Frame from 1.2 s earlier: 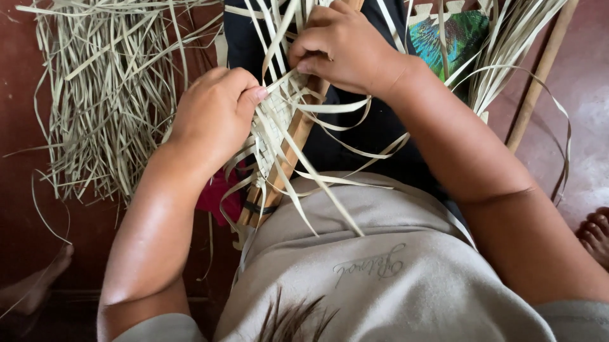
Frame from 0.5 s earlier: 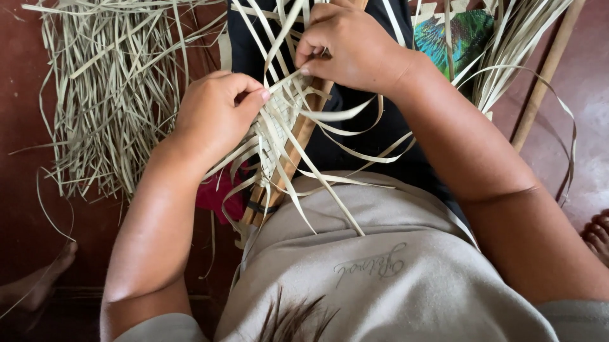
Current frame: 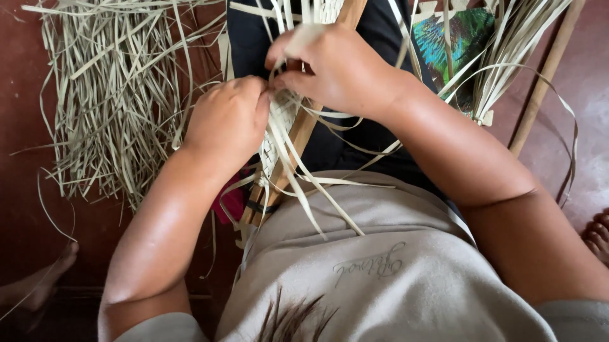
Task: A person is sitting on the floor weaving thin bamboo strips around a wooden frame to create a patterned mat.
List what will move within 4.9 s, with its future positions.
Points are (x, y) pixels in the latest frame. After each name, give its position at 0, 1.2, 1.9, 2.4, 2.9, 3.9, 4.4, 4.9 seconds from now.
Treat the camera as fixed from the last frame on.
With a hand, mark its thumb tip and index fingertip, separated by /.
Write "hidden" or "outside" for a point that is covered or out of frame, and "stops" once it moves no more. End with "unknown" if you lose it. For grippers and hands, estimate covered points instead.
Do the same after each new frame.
thin pale bamboo strip: (272, 90) (296, 76) (304, 73) hidden hidden hidden hidden hidden
thin pale bamboo strip: hidden (279, 39) (275, 31) (239, 38) (280, 114) hidden hidden hidden
small bunch of pale bamboo strips: hidden hidden hidden hidden (286, 38) (269, 53) (270, 39) (302, 74)
left hand: (263, 94)/(260, 100) (272, 90)/(277, 91) (274, 95)/(275, 95) (277, 89)/(267, 94) (274, 85)/(284, 89) (290, 73)/(286, 89) (290, 80)/(284, 83) (284, 75)/(282, 85)
right hand: (282, 78)/(276, 68) (292, 116)/(293, 97) (295, 40)/(295, 35) (284, 56)/(295, 55) (291, 109)/(292, 104) (300, 51)/(301, 52) (286, 39)/(321, 34) (298, 108)/(312, 100)

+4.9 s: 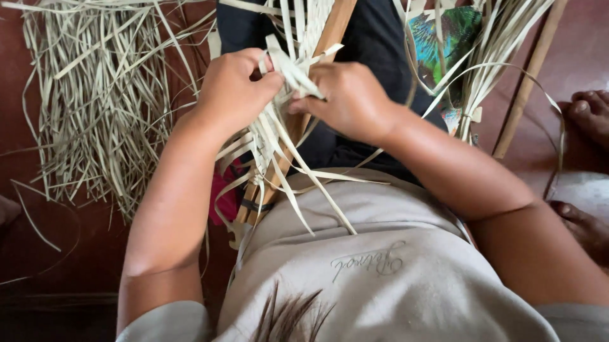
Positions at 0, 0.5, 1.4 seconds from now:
small bunch of pale bamboo strips: (293, 74) (308, 44) (316, 44)
left hand: (275, 75)/(273, 84) (276, 65)/(275, 71) (291, 66)/(274, 83)
right hand: (290, 108)/(303, 99) (304, 77)/(314, 79) (297, 70)/(304, 86)

